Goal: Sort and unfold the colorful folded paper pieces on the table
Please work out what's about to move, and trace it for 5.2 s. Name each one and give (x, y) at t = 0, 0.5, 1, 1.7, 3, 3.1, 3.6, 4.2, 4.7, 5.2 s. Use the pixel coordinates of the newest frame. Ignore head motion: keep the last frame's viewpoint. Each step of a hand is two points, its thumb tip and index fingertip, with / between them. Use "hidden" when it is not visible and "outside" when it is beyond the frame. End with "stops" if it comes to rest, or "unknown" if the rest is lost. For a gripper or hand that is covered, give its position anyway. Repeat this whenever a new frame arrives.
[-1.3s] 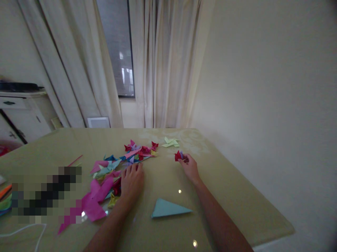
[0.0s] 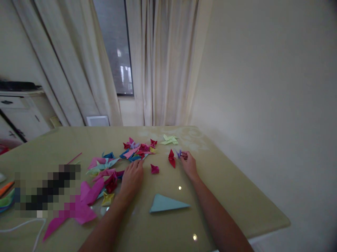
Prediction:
lavender origami crane: hidden (146, 163) (152, 162) (175, 152) (187, 154) stops
small magenta origami boat: (154, 169) (154, 169) (154, 169) (155, 169) (175, 174) stops
blue origami crane: hidden hidden hidden hidden hidden hidden (159, 165) (202, 149) (196, 151) (193, 152)
left hand: (139, 169)/(143, 162) (146, 167)/(144, 152) (149, 168)/(154, 166) (154, 172)/(154, 162) (135, 165)/(135, 158) (133, 165)/(135, 159) (155, 170)/(155, 164) (145, 161)/(146, 155) (144, 160)/(147, 155) (146, 162)/(149, 159)
right hand: (180, 156)/(181, 153) (168, 162)/(166, 155) (169, 161)/(168, 154) (174, 154)/(175, 155) (179, 173)/(178, 173) (179, 174)/(180, 173) (159, 172)/(158, 165) (200, 148)/(202, 151) (197, 153)/(202, 150) (172, 160)/(171, 157)

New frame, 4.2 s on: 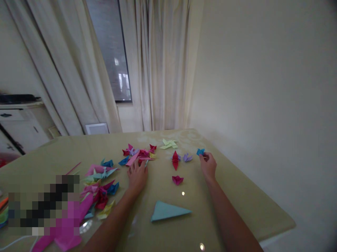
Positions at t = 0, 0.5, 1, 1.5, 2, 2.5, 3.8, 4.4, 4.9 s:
blue origami crane: (201, 152) (196, 154) stops
small red origami piece: hidden hidden hidden (155, 164) (168, 167) (168, 174) hidden hidden hidden
small light green origami piece: hidden hidden hidden (134, 167) (134, 167) hidden (165, 181) (171, 170) (170, 170)
light blue paper plane: (137, 169) (137, 169) (137, 169) (137, 169) (137, 169) (137, 169) (137, 169) (146, 167) (158, 170)
left hand: (144, 167)/(146, 161) (143, 166)/(146, 160) (146, 168)/(149, 165) (145, 167)/(149, 167) (155, 175)/(162, 176) (141, 168)/(142, 162) (163, 175)/(163, 167) (145, 171)/(145, 167) (161, 171)/(162, 173)
right hand: (199, 151)/(201, 154) (197, 155)/(201, 153) (172, 165)/(170, 162) (173, 165)/(171, 162) (168, 171)/(165, 163) (167, 177)/(165, 175) (163, 190)/(161, 170) (171, 174)/(171, 169) (167, 168)/(167, 162)

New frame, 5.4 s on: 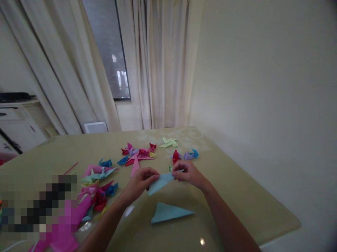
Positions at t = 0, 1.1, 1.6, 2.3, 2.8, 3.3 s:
light blue paper plane: (161, 182) (159, 212) (160, 212) (161, 215) (161, 215) hidden
pink paper plane: (135, 166) (135, 164) (142, 172) (173, 200) (166, 199) (168, 210)
left hand: (160, 177)/(159, 178) (141, 176)/(138, 171) (139, 174)/(141, 169) (167, 197)/(169, 195) (164, 193)/(165, 190) (164, 207)/(165, 197)
right hand: (171, 174)/(173, 175) (178, 205)/(176, 209) (179, 202)/(177, 200) (185, 203)/(180, 197) (180, 205)/(179, 196) (173, 213)/(172, 201)

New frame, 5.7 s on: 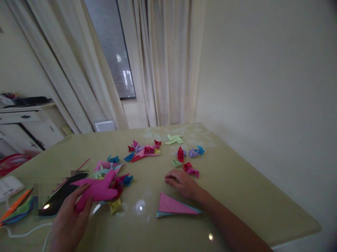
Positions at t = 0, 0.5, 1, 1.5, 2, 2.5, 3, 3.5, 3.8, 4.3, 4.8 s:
large magenta paper star: (98, 189) (165, 168) (174, 138) (170, 143) stops
red origami flower: (149, 150) (149, 150) (149, 150) (149, 150) (149, 148) (185, 150) (177, 158) (175, 160) (196, 150) (194, 157) hidden
magenta origami flower: hidden hidden hidden hidden hidden (187, 157) (178, 169) (167, 172) (164, 171) (170, 171) (171, 171)
left hand: (95, 192)/(92, 181) (151, 176)/(156, 171) (133, 172)/(132, 164) (132, 172)/(133, 164) (138, 175)/(142, 167) (145, 176)/(149, 169) (176, 169)/(175, 166) (173, 172)/(169, 165) (168, 173)/(166, 167) stops
right hand: (166, 179)/(165, 180) (169, 178)/(167, 162) (175, 137)/(180, 134) (152, 148)/(152, 141) (150, 145)/(148, 145) (185, 150)/(185, 148) (178, 156)/(178, 156) (177, 158)/(176, 157) (198, 149)/(196, 149) (196, 158)/(194, 157) (186, 157)/(186, 157)

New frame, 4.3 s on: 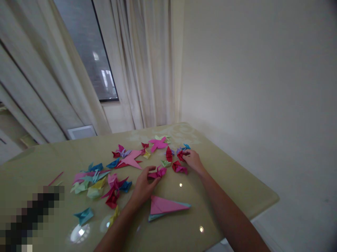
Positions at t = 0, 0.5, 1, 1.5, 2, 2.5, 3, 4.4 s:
small light green origami piece: (166, 164) (166, 164) (166, 164) (167, 159) (166, 159) (165, 156) stops
red origami flower: (182, 155) hidden hidden hidden hidden hidden (174, 154) (174, 154)
magenta origami flower: (159, 172) (160, 172) (160, 168) (163, 166) (165, 167) stops
small blue origami piece: (126, 186) (126, 186) (126, 186) (126, 186) (126, 186) (126, 186) (126, 186) (151, 178)
left hand: (160, 176)/(156, 169) (158, 176)/(156, 168) (157, 174)/(156, 168) (160, 180)/(163, 170) (161, 180)/(166, 172) (160, 177)/(163, 171) (148, 172)/(151, 167) (149, 179)/(152, 175)
right hand: (183, 156)/(181, 155) (174, 157)/(174, 157) (172, 155)/(171, 157) (172, 160)/(175, 166) (170, 160)/(169, 166) (170, 156)/(166, 160) (171, 156)/(167, 157) (155, 180)/(154, 175)

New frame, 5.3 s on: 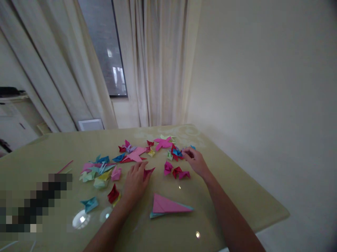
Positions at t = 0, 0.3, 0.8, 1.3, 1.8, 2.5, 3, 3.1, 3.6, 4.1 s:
small blue origami piece: (177, 153) (187, 162) (187, 164) (187, 168) stops
magenta origami crane: (148, 172) (147, 169) (151, 172) (178, 153) (195, 154) (190, 155) stops
light pink origami crane: (116, 174) (116, 174) (116, 174) (116, 174) (128, 170) (147, 165) (161, 170) (164, 167) (200, 149) (193, 151)
small yellow origami piece: (105, 176) (105, 176) (105, 176) (105, 176) (105, 176) (105, 176) (105, 176) (105, 176) (142, 167) (149, 167)
left hand: (149, 170)/(150, 164) (149, 171)/(150, 167) (158, 172)/(156, 164) (151, 170)/(149, 159) (125, 171)/(129, 166) (147, 166)/(146, 160) (159, 175)/(159, 165) (157, 173)/(156, 162) (137, 171)/(139, 167) (145, 167)/(148, 166)
right hand: (181, 154)/(181, 156) (188, 161)/(191, 163) (166, 172)/(166, 164) (182, 152)/(182, 155) (198, 152)/(196, 154) (184, 152)/(183, 154) (162, 170)/(160, 167) (167, 164)/(166, 161) (202, 147)/(204, 149) (166, 167)/(166, 162)

